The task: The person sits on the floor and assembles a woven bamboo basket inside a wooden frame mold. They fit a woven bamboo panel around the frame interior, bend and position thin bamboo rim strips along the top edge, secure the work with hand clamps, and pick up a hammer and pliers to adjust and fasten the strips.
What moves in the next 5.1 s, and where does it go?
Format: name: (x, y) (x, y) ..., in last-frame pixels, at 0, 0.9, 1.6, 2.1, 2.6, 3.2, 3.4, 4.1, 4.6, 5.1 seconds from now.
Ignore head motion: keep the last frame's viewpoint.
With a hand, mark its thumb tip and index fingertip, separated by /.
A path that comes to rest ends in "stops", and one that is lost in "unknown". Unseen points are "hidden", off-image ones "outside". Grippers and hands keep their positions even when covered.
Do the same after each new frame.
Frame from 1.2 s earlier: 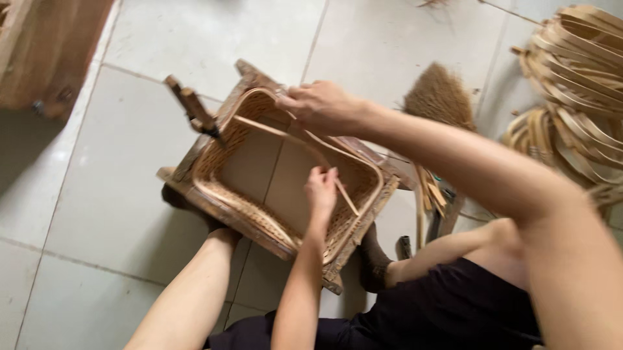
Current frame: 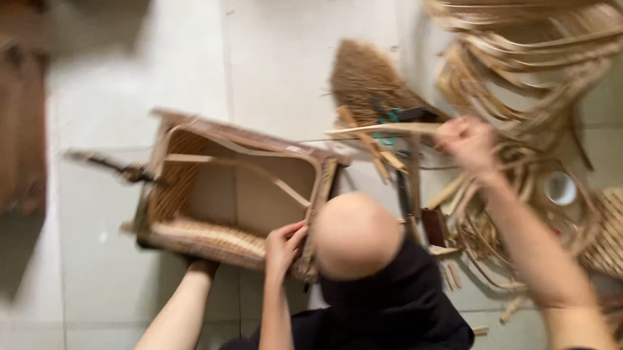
wooden frame mold with woven basket: (237, 194) (237, 194) (237, 194) (237, 194) (237, 194) (226, 172) (216, 155) (235, 126) (237, 130) (225, 139)
pale curved bamboo brace strip: (399, 128) (183, 202) (206, 200) (218, 194) (227, 181) (222, 127) stops
left hand: (304, 229)/(305, 222) (281, 209)/(281, 201) (272, 203)/(265, 193) (274, 201)/(274, 195) (235, 192)/(229, 187) outside outside (182, 196)/(188, 195) (180, 198)/(188, 203) (224, 229)/(218, 203)
right hand: (448, 129)/(445, 134) (143, 182)/(157, 177) (194, 186)/(185, 177) (200, 181)/(195, 175) (269, 184)/(274, 175) (287, 244)/(267, 223) (293, 218)/(269, 198) (254, 169)/(251, 162) (242, 177)/(242, 177) (314, 167)/(315, 163)

